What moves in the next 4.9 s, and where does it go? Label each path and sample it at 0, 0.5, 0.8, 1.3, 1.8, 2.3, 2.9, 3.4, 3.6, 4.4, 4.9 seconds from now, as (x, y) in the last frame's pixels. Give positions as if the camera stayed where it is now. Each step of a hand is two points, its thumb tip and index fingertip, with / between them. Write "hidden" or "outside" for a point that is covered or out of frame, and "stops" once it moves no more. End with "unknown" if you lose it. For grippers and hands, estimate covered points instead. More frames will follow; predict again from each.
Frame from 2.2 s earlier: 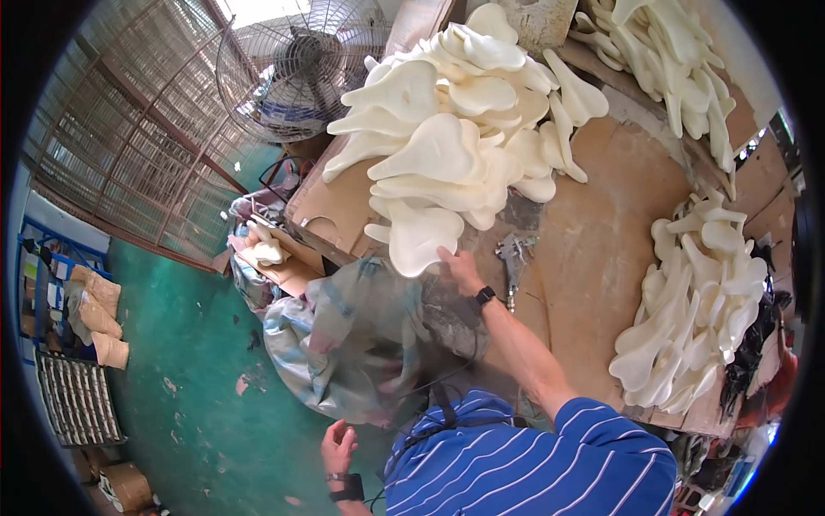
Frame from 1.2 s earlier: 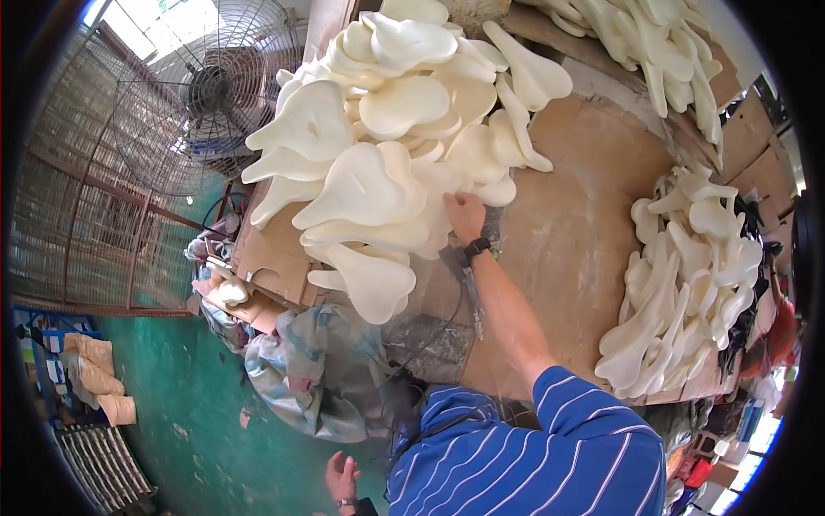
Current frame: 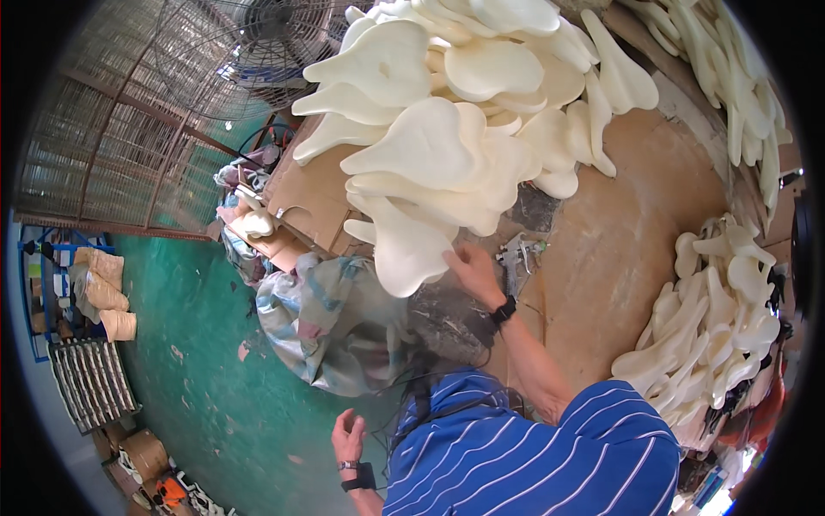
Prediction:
cream foam saddle pad: (407, 245) (349, 359) (355, 346) (408, 249) stops
cream foam saddle pad: (500, 168) (500, 168) (500, 168) (500, 168) (507, 172) (599, 225) (398, 330) (389, 333) (391, 329) (427, 192) outside
left hand: (360, 420)/(351, 411) (338, 398)/(326, 367) (354, 389)/(335, 363) (365, 401)/(350, 378) (380, 376)/(368, 350) (383, 372)/(374, 349) (372, 364)/(376, 337) (368, 366)/(373, 342) (369, 360)/(372, 339) (384, 369)/(375, 339) (358, 383)/(351, 362)
right hand: (447, 253)/(451, 262) (404, 358)/(409, 359) (410, 340)/(415, 342) (499, 222)/(508, 213) (531, 196)/(539, 195) (623, 277)/(622, 271) (455, 352)/(454, 347) (447, 348)/(450, 343) (445, 346)/(448, 341) (485, 243)/(487, 233) (588, 23)/(589, 26)

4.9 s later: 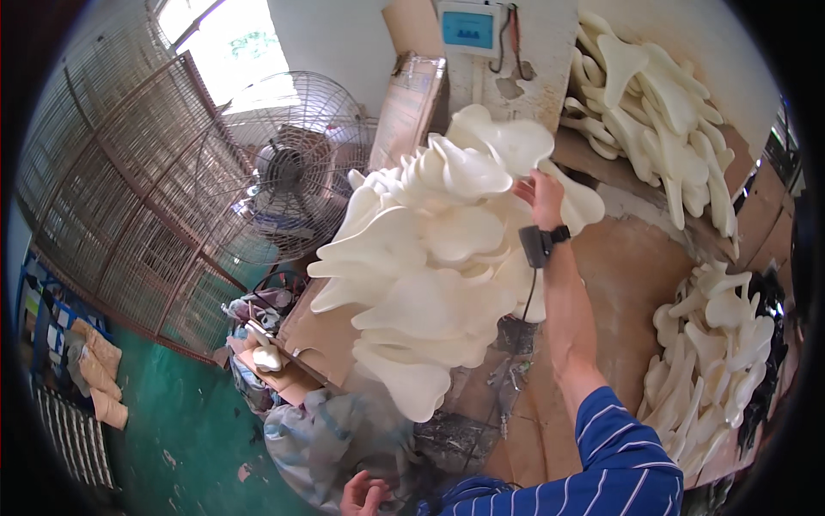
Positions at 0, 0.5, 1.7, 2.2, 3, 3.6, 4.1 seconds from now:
large striped woven sack: (338, 449) (338, 449) (338, 449) (338, 449) (338, 449) (315, 449) (367, 457)
left hand: (375, 488)/(367, 473) (369, 495)/(376, 495) (347, 515)/(349, 512) outside (350, 500)/(354, 496) (240, 426)/(233, 419) (343, 463)/(340, 455)
right hand: (531, 170)/(533, 171) (449, 375)/(443, 371) outside outside/(423, 511) (348, 451)/(372, 444) (289, 385)/(288, 381) (329, 495)/(348, 497)

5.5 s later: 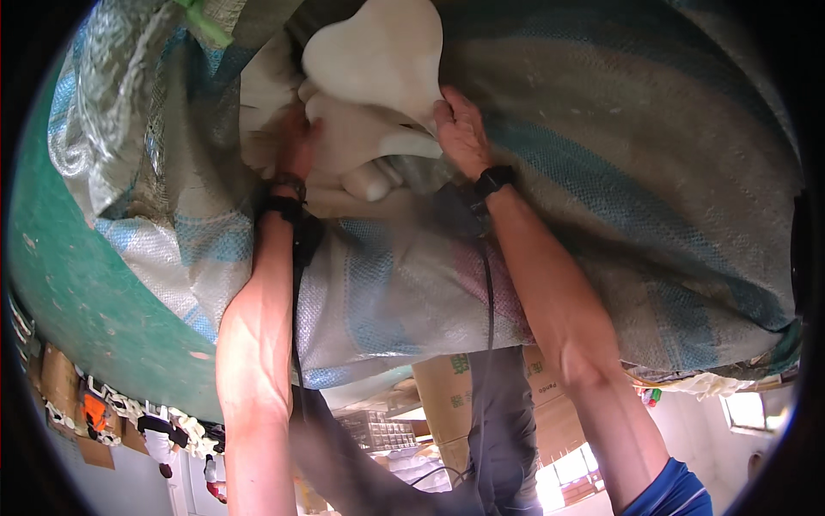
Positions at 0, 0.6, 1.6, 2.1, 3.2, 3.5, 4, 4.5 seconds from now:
large striped woven sack: (438, 226) (438, 226) (438, 226) (438, 226) (438, 226) (438, 226) (450, 196) (451, 195)
stack of cream foam saddle pads: (376, 71) (366, 126) (383, 113) (435, 154) (445, 210) (444, 207) (444, 109) (483, 149)
left hand: (321, 120)/(305, 102) (284, 106)/(312, 108) (374, 181)/(368, 163) (284, 204)/(267, 179) (293, 245)/(285, 225) (322, 209)/(312, 197) (231, 183)/(220, 173) (394, 221)/(387, 218)
right hand: (436, 106)/(429, 93) (392, 160)/(406, 117) (391, 125)/(391, 102) (462, 192)/(479, 154) (431, 181)/(418, 184) (426, 186)/(419, 189) (472, 113)/(450, 116) (486, 112)/(470, 106)

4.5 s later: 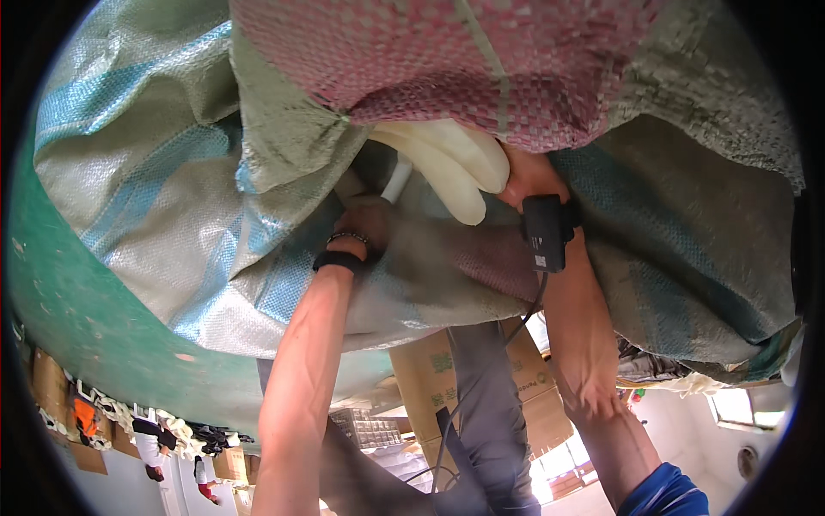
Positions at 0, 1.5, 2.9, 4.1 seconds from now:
stack of cream foam saddle pads: (445, 155) (414, 171) hidden (724, 393)
small stack of cream foam saddle pads: (397, 181) hidden outside (713, 445)
left hand: (364, 224)/(359, 221) (343, 235)/(342, 214) outside (671, 489)/(686, 472)
right hand: (449, 117)/(434, 110) (425, 160)/(411, 144) (710, 479)/(670, 486) (702, 415)/(705, 396)

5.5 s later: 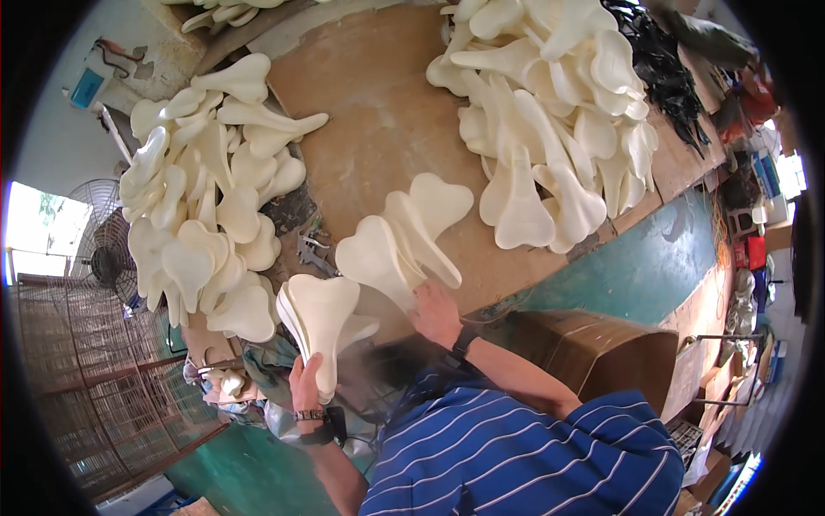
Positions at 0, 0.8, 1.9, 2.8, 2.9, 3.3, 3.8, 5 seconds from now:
stack of cream foam saddle pads: (384, 258) (376, 260) (341, 298) (330, 297) (329, 293) (329, 303) (341, 296) (329, 292)
left hand: (315, 355)/(319, 352) (309, 359)/(306, 352) (324, 299)/(314, 293) (314, 305)/(308, 275) (312, 304)/(306, 277) (314, 286)/(308, 259) (350, 289)/(326, 250) (301, 263)/(321, 261)
right hand: (411, 312)/(418, 296) (422, 291)/(431, 264) (350, 328)/(343, 290) (339, 312)/(332, 282) (337, 308)/(328, 277) (339, 299)/(331, 271) (352, 291)/(349, 252) (355, 305)/(348, 270)

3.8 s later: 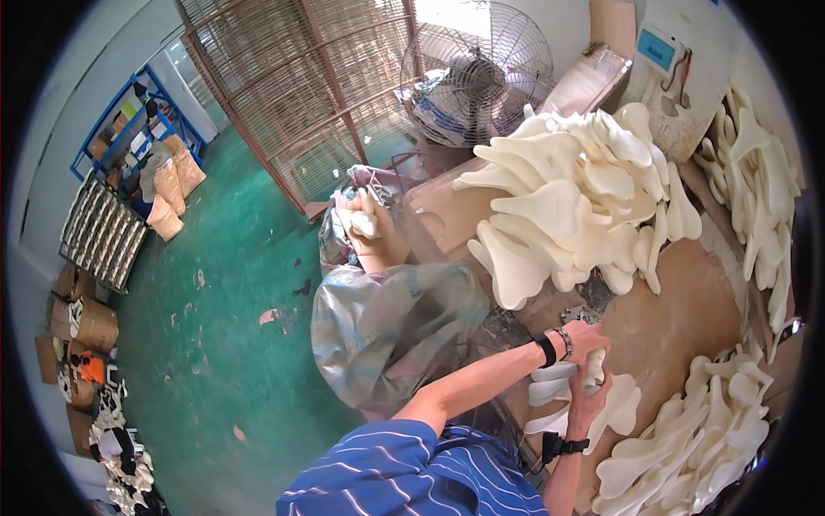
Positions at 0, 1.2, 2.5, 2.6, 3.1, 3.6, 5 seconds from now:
stack of cream foam saddle pads: (574, 374) (573, 364) (608, 347) (631, 346) (703, 324) (674, 320) (671, 328)
cream foam saddle pad: (603, 408) (603, 408) (603, 408) (603, 408) (603, 408) (603, 408) (624, 409)
left hand: (577, 378)/(603, 350) (594, 334)/(591, 347) (610, 306)/(617, 322) (638, 302)/(640, 318) (719, 290)/(714, 303) (603, 371)/(599, 347) (573, 417)/(573, 407)
right hand: (576, 380)/(604, 368) (563, 385)/(586, 370) (588, 366)/(619, 354) (608, 364)/(643, 353) (687, 330)/(708, 330) (665, 325)/(682, 333) (590, 420)/(601, 401)

